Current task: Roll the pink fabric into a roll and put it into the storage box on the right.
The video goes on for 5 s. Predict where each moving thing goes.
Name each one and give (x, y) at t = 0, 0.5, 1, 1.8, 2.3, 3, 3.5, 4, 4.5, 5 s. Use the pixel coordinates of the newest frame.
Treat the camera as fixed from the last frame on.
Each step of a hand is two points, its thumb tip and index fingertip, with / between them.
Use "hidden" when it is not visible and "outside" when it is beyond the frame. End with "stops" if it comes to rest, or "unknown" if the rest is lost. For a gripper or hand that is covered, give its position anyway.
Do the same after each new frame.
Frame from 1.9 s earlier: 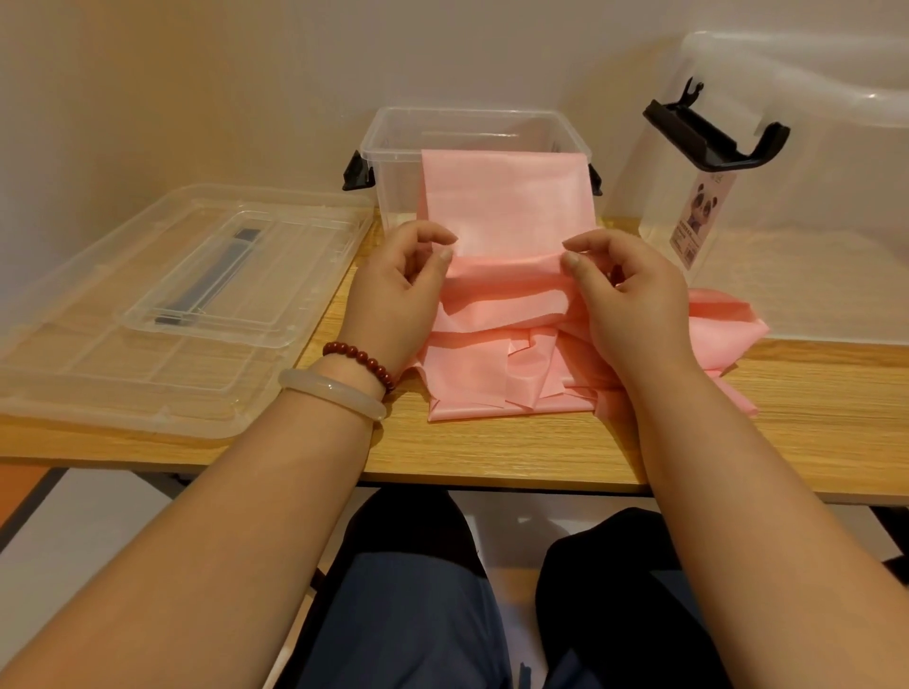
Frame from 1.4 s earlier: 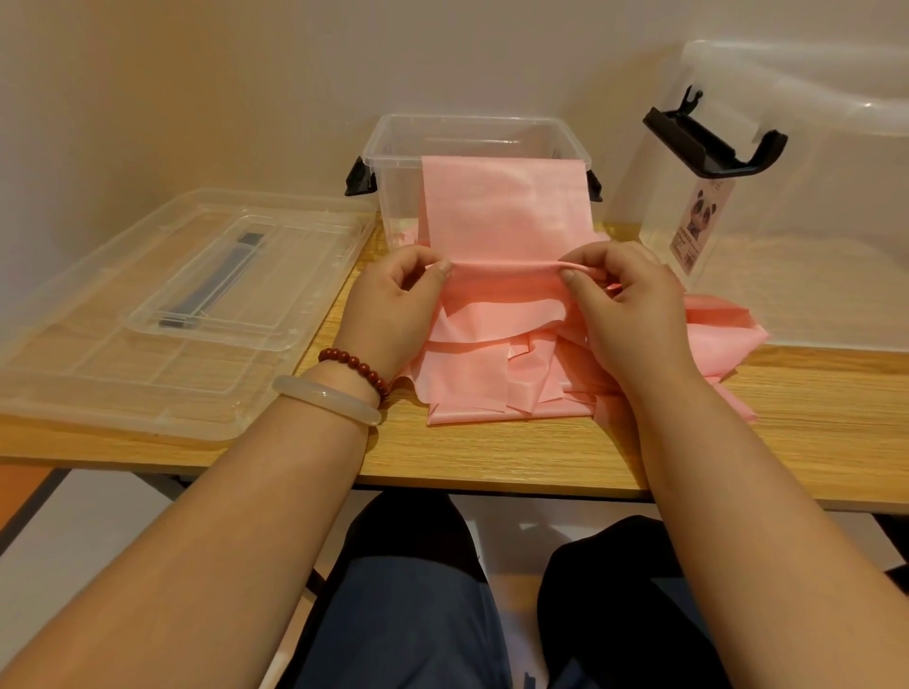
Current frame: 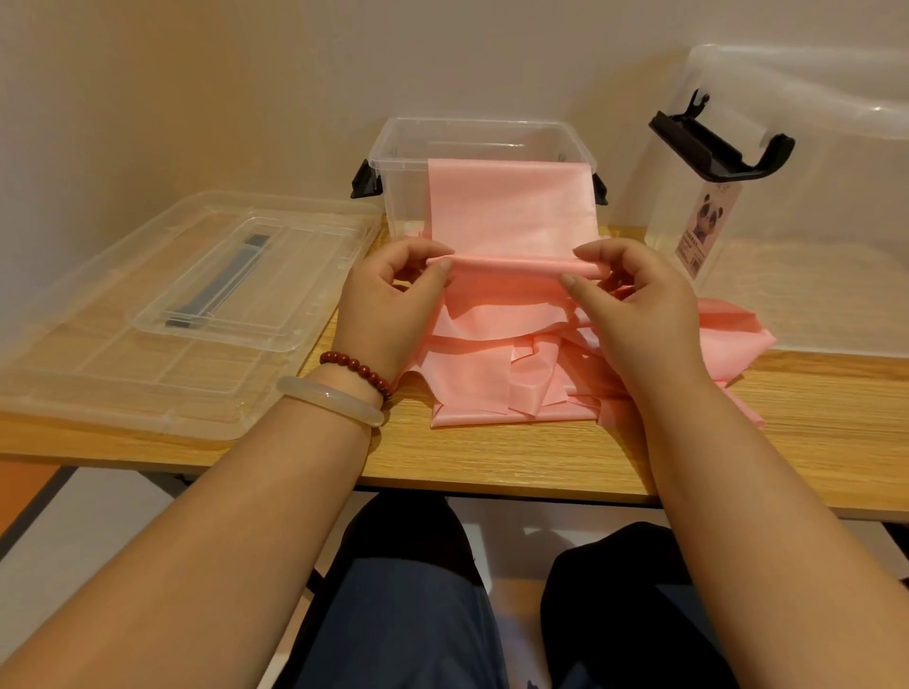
right hand: (568, 267)/(573, 250) (590, 252)/(588, 233) (577, 256)/(574, 252) (577, 261)/(568, 252) (584, 255)/(580, 250) (590, 251)/(587, 242) (572, 260)/(568, 253) (572, 263)/(578, 244) (572, 262)/(571, 254) (574, 267)/(567, 253)

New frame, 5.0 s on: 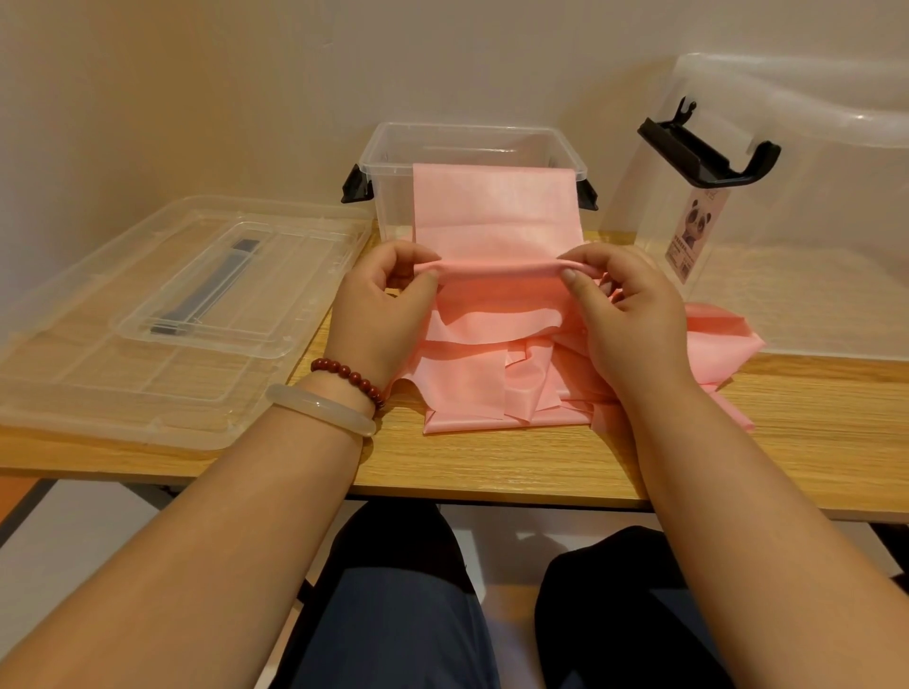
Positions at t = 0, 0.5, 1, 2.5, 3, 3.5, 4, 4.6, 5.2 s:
left hand: (431, 267)/(440, 258) (424, 263)/(437, 255) (430, 256)/(443, 264) (426, 261)/(435, 250) (421, 254)/(427, 247) (421, 259)/(431, 245) (421, 250)/(424, 236) (428, 253)/(438, 247) (424, 256)/(426, 244)
right hand: (566, 271)/(559, 257) (557, 271)/(558, 258) (561, 263)/(557, 262) (556, 259)/(554, 255) (560, 255)/(552, 243) (550, 259)/(560, 239) (565, 250)/(572, 240) (563, 253)/(564, 249) (560, 256)/(560, 244)

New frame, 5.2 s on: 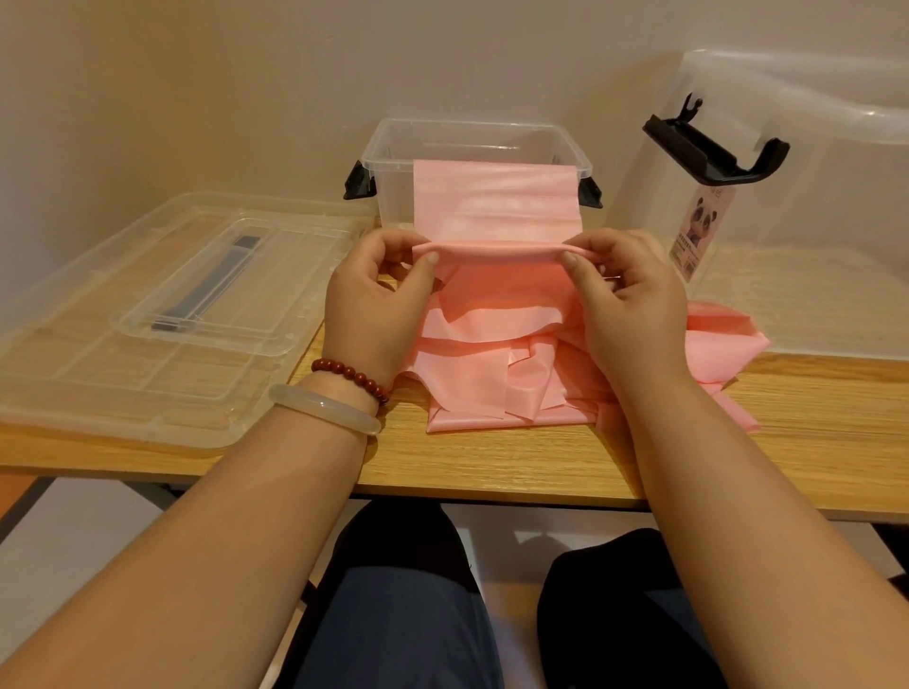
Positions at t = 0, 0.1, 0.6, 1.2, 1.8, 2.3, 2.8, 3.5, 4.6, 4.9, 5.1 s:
right hand: (566, 254)/(566, 242) (566, 252)/(564, 245) (572, 240)/(568, 226) (566, 251)/(556, 244) (554, 260)/(561, 230) (565, 249)/(565, 241) (549, 256)/(547, 255) (557, 260)/(557, 257) (564, 256)/(561, 244) (564, 253)/(572, 236) (569, 253)/(573, 235)

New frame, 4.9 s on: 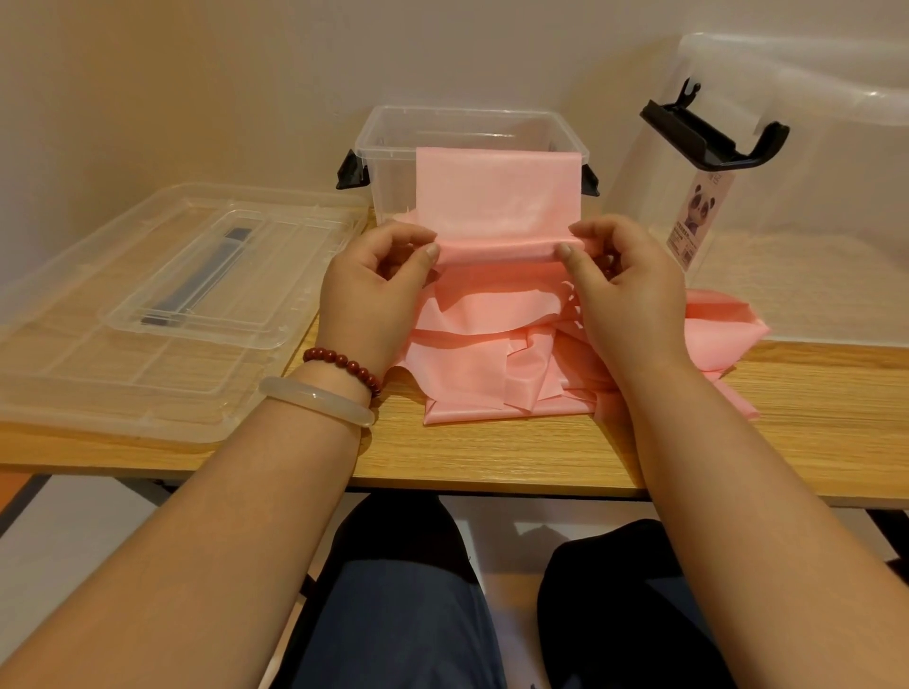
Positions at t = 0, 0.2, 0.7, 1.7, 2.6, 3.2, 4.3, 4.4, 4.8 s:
left hand: (429, 246)/(433, 232) (437, 252)/(430, 219) (441, 254)/(439, 239) (442, 263)/(439, 224) (424, 239)/(428, 232) stops

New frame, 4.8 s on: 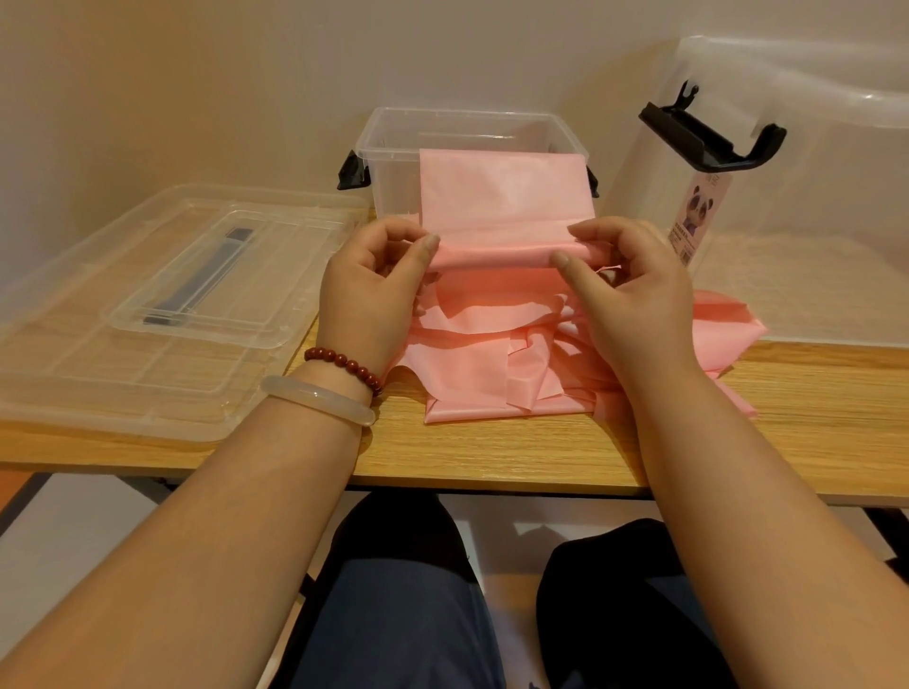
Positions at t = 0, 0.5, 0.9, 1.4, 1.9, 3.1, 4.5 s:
left hand: (429, 237)/(432, 237) (442, 240)/(440, 240) (449, 251)/(442, 215) (444, 245)/(439, 227) (444, 255)/(450, 228) (442, 257)/(435, 225) (456, 251)/(448, 209)
right hand: (557, 252)/(568, 232) (556, 251)/(571, 226) (568, 240)/(563, 239) (559, 246)/(562, 237) (552, 251)/(575, 219) (569, 243)/(562, 234) (578, 246)/(590, 199)

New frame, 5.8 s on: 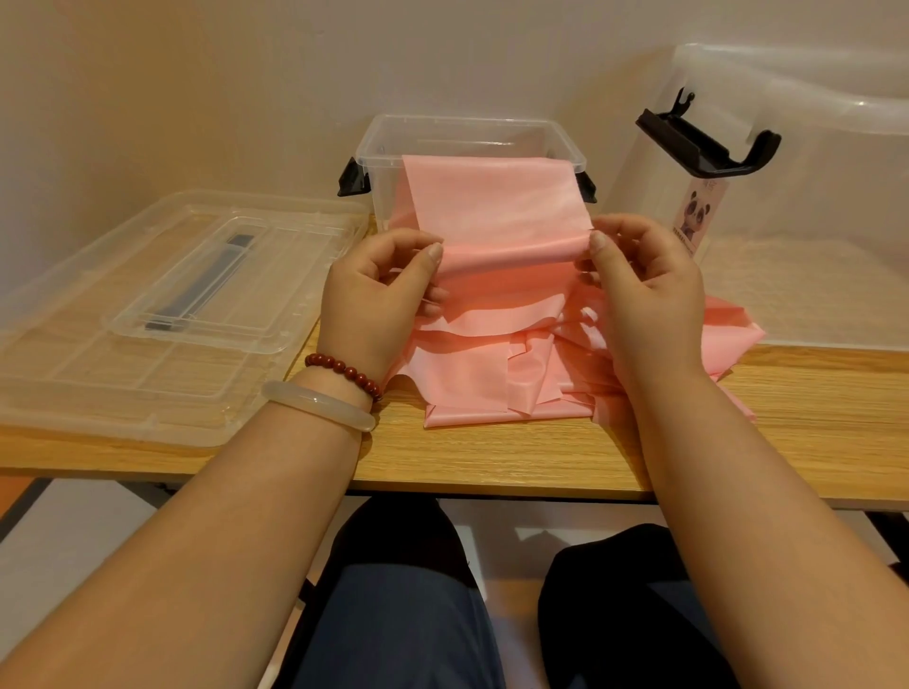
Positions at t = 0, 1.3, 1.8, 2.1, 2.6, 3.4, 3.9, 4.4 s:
pink fabric strip: (506, 239) (492, 243) (489, 241) (488, 243) (491, 241) (484, 245) stops
left hand: (433, 251)/(440, 241) (414, 241)/(419, 235) (419, 250)/(424, 232) (420, 262)/(423, 249) (426, 259)/(432, 227) (415, 252)/(423, 245) (425, 256)/(428, 240) (428, 254)/(425, 234)
right hand: (595, 240)/(590, 221) (560, 251)/(560, 243) (550, 258)/(564, 230) (558, 254)/(559, 236) (565, 246)/(561, 228) (552, 251)/(561, 246) (552, 259)/(549, 243) (543, 261)/(553, 237)

